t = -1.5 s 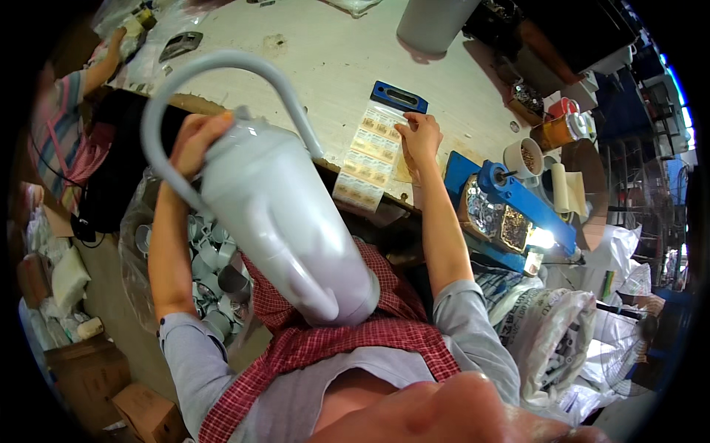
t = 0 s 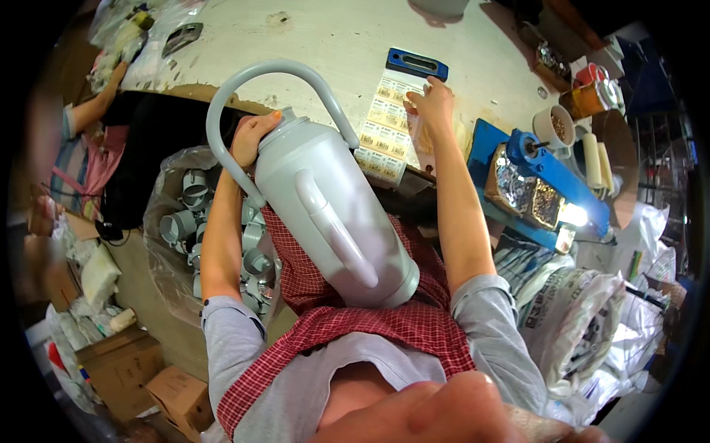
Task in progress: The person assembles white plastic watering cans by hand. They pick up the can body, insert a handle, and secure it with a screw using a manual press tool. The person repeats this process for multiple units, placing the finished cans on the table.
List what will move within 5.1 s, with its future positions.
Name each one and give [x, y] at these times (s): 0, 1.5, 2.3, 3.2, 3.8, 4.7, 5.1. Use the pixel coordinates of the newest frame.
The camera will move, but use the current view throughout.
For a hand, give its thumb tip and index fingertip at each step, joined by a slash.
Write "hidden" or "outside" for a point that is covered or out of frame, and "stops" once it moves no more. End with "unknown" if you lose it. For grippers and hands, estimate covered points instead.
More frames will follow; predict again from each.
white plastic can body: [331, 213] [349, 209] [362, 203] [194, 30] stops
white plastic can body: [439, 7] [439, 7] [439, 7] [439, 7] [367, 17] [403, 215] [407, 215]
small barcode sticker: [415, 102] [439, 253] [401, 262] [202, 77] [218, 63] [244, 44] [244, 44]
left hand: [276, 114]/[281, 133] [293, 112]/[303, 116] [313, 105]/[322, 106] outside [171, 12]/outside [421, 132]/[428, 116] [410, 133]/[420, 119]
right hand: [408, 94]/[426, 77] [431, 262]/[424, 244] [392, 284]/[395, 256] outside unknown

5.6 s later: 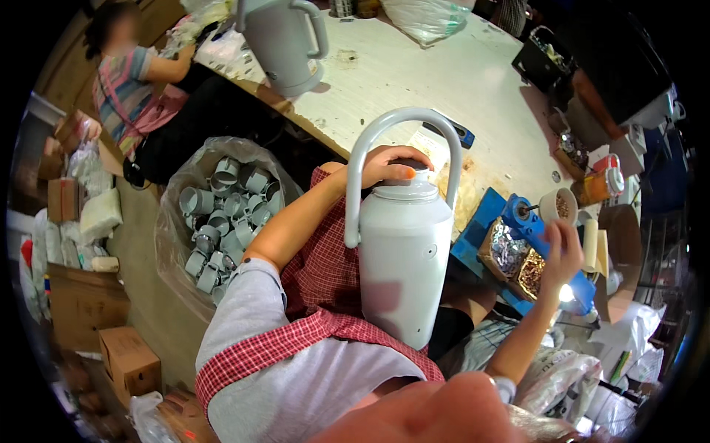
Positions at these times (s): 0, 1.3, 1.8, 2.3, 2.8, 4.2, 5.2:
white plastic can body: [404, 260] [342, 250] [323, 244] [338, 227] [356, 203] [500, 259] [460, 195]
small copper screw: [548, 225] [529, 198] [537, 205] [537, 205] [537, 205] hidden hidden
small metal washer: hidden hidden hidden [509, 247] [539, 202] hidden hidden
left hand: [410, 174]/[425, 168] [354, 163]/[375, 157] [295, 166]/[299, 164] [268, 147]/[290, 153] [266, 146]/[290, 144] [471, 185]/[474, 188] [437, 153]/[436, 152]
right hand: [552, 231]/[551, 227] [528, 199]/[530, 198] [503, 235]/[504, 231] [507, 260]/[507, 251] [541, 213]/[544, 201] [559, 317]/[567, 312] [559, 426]/[562, 429]

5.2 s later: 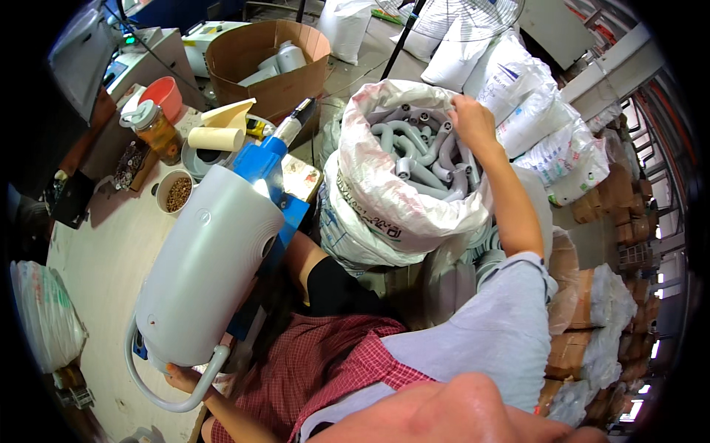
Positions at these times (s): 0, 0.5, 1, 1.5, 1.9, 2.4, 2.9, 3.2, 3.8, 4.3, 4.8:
white plastic can body: [209, 264] [209, 255] [200, 271] [186, 296] [184, 299] [183, 304] [174, 321] [177, 313] [206, 359] [218, 376] [206, 385]
curved plastic side handle: hidden [422, 117] [175, 240] [138, 250] [145, 292] [151, 295] [150, 299] [151, 288] [145, 363] [163, 378] [156, 408]
small copper screw: hidden hidden hidden hidden hidden hidden hidden hidden hidden [243, 233] [162, 320]
left hand: [164, 364]/[166, 346] [170, 351]/[169, 340] [194, 333]/[180, 322] [188, 342]/[182, 331] [191, 338]/[178, 324] [192, 336]/[183, 326] [194, 337]/[182, 329] [183, 335]/[180, 326] outside/[184, 442] outside outside
right hand: [446, 121]/[451, 113] [435, 123]/[423, 104] [183, 228]/[158, 246] [149, 247]/[126, 235] [163, 297]/[132, 298] [170, 305]/[145, 299] [167, 311]/[144, 300] [166, 307]/[147, 290] [244, 268]/[236, 263] [253, 226]/[248, 224] [165, 304]/[167, 296]

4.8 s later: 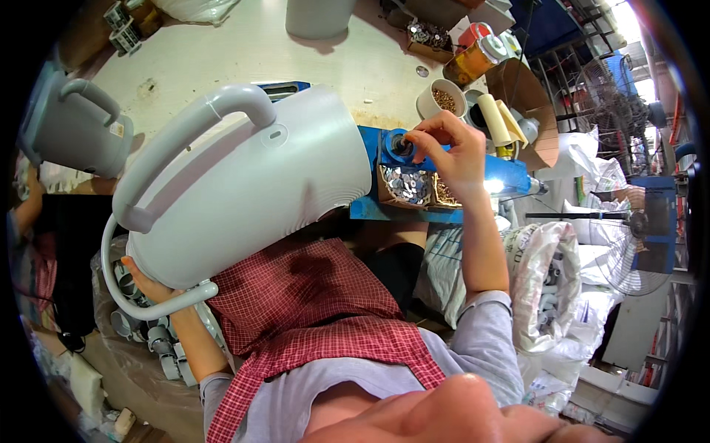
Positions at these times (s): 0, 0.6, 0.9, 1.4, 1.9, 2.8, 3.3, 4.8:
white plastic can body: [250, 188] [252, 200] [263, 203] [276, 203] [280, 203] [306, 172] [346, 160] [332, 160]
curved plastic side handle: [183, 133] [191, 133] [200, 135] [221, 143] [242, 150] [244, 114] [316, 118] [336, 92]
small metal washer: hidden hidden [405, 180] [434, 129] [413, 136] hidden hidden hidden
left hand: [123, 260]/[140, 233] [124, 263]/[142, 237] [129, 260]/[147, 235] [136, 254]/[157, 231] [140, 249]/[163, 226] [138, 215]/[163, 187] [185, 161]/[217, 143] [183, 154]/[211, 159]
right hand: [411, 135]/[417, 135] [408, 184]/[410, 177] [405, 182]/[408, 173] [441, 140]/[445, 131] [417, 141]/[422, 131] [435, 178]/[445, 158] [440, 192]/[450, 186] [419, 124]/[415, 92]

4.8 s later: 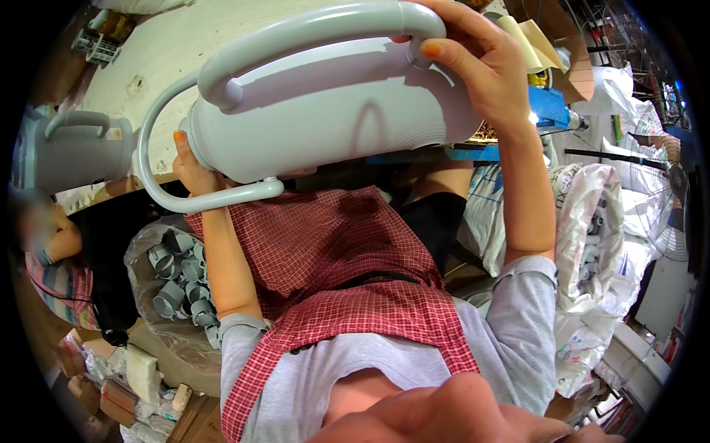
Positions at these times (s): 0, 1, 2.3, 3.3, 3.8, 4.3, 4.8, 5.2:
white plastic can body: [327, 105] [257, 91] [294, 212] [264, 253] [224, 250] [234, 253] [270, 225] [280, 213]
curved plastic side handle: [316, 30] [232, 29] [228, 181] [204, 249] [200, 250] [260, 282] [267, 212] [280, 193]
round threaded base cap: hidden hidden [417, 175] [386, 177] [334, 138] [351, 269] [367, 268] [367, 262]
small barcode sticker: hidden hidden hidden hidden hidden [289, 67] [367, 267] [344, 260]
left hand: [174, 136]/[207, 132] [197, 115]/[215, 105] [188, 253]/[196, 230] [162, 307]/[179, 289] [146, 349]/[151, 314] [133, 233]/[143, 239] [162, 186]/[180, 176] [176, 167]/[189, 160]
right hand: [420, 47]/[408, 10] [356, 52]/[360, 18] [425, 269]/[448, 204] [376, 166]/[407, 112] [327, 174]/[318, 155] [273, 75]/[275, 65] [354, 283]/[330, 260] [334, 276]/[318, 254]

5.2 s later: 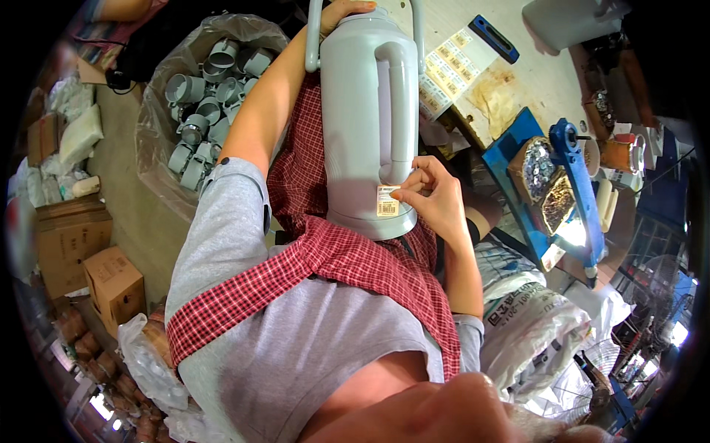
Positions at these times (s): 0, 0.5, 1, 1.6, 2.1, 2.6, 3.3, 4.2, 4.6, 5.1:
white plastic can body: [369, 124] [372, 122] outside outside outside stops
white plastic can body: [568, 22] [568, 22] [568, 22] [568, 22] outside [396, 146] [389, 143] stops
curved plastic side handle: [397, 111] [401, 110] outside outside outside stops
round threaded base cap: [373, 227] [372, 227] [391, 31] outside outside stops
small barcode sticker: [387, 200] [389, 197] hidden hidden outside stops
small copper screw: hidden hidden hidden hidden hidden hidden hidden hidden [555, 211] [582, 143]
right hand: [398, 194]/[405, 168] [371, 246]/[386, 197] outside outside unknown

